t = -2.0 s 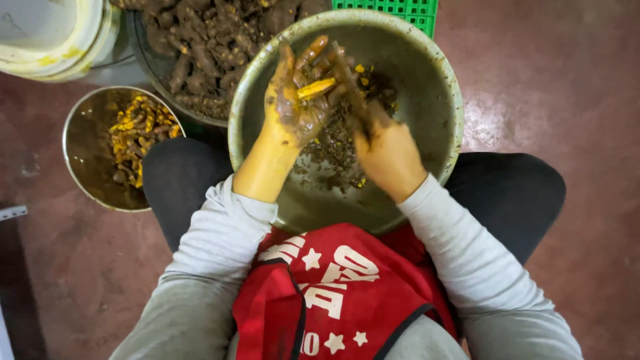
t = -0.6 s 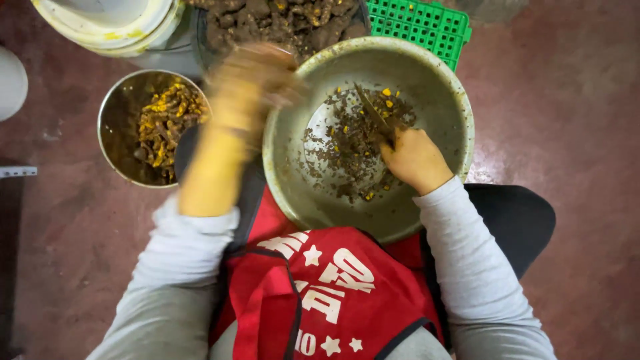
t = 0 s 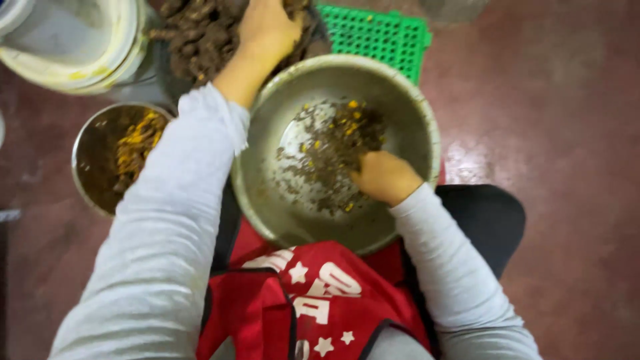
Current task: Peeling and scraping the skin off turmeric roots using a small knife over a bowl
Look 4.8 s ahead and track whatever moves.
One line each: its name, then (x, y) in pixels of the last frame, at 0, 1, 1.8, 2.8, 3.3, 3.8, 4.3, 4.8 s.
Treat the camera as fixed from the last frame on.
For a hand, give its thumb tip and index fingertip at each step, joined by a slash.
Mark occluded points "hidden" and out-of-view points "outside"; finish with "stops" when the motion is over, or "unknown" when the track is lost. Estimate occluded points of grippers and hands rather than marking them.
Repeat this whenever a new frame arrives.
small knife: hidden (341, 113) (342, 113) (339, 148) (337, 155) (347, 147) (326, 148) (351, 142)
brown turmeric root: hidden (256, 95) (315, 114) (319, 116) (316, 125) (319, 124) (316, 122) (318, 118)
left hand: (300, 10)/(288, 6) (261, 64)/(275, 70) (311, 92)/(332, 78) (306, 85)/(340, 88) (299, 87)/(345, 103) (297, 88)/(342, 105) (293, 91)/(337, 104) (305, 93)/(345, 96)
right hand: (349, 173)/(364, 168) (346, 149)/(350, 130) (348, 147)/(349, 133) (344, 160)/(351, 161) (342, 168)/(352, 171) (343, 162)/(355, 161) (337, 174)/(346, 169) (350, 160)/(360, 162)

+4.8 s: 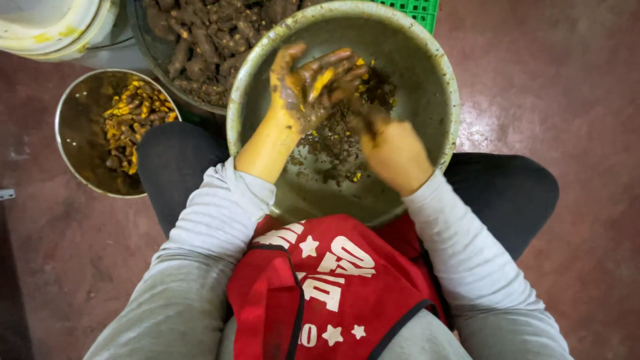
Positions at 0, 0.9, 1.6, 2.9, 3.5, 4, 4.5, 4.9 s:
small knife: (358, 110) (351, 81) (353, 78) (348, 77) (370, 60) (368, 60) (362, 61) (347, 73)
brown turmeric root: (321, 83) (335, 86) (332, 84) (333, 88) (338, 78) (343, 82) (333, 90) (331, 95)
left hand: (305, 53)/(350, 55) (331, 111)/(353, 63) (328, 105)/(335, 56) (337, 112)/(338, 59) (352, 92)/(327, 46) (356, 90)/(361, 67) (301, 37)/(349, 59) (299, 39)/(329, 61)
right hand: (357, 130)/(368, 132) (362, 112)/(363, 110) (358, 113)/(364, 109) (359, 110)/(360, 108) (365, 88)/(374, 87) (375, 91)/(380, 98) (369, 92)/(374, 92) (355, 107)/(359, 95)

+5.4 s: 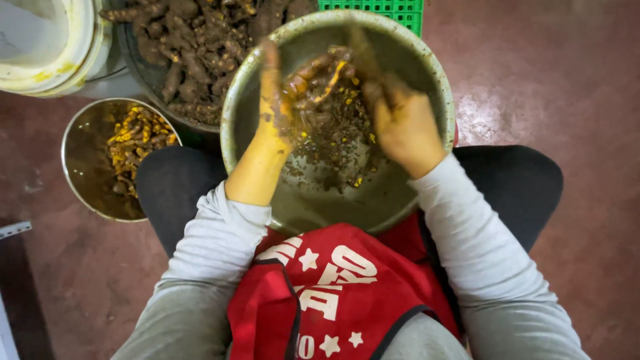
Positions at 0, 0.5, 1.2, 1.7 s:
small knife: (367, 60) (335, 79) (320, 84) (326, 77)
brown turmeric root: (326, 85) (324, 99) (311, 101) (312, 94)
left hand: (263, 47)/(333, 55) (321, 71)/(329, 80) (309, 76)/(319, 48) (310, 68)/(330, 44)
right hand: (366, 96)/(361, 86) (339, 107)/(357, 98) (335, 112)/(339, 98) (344, 107)/(347, 105)

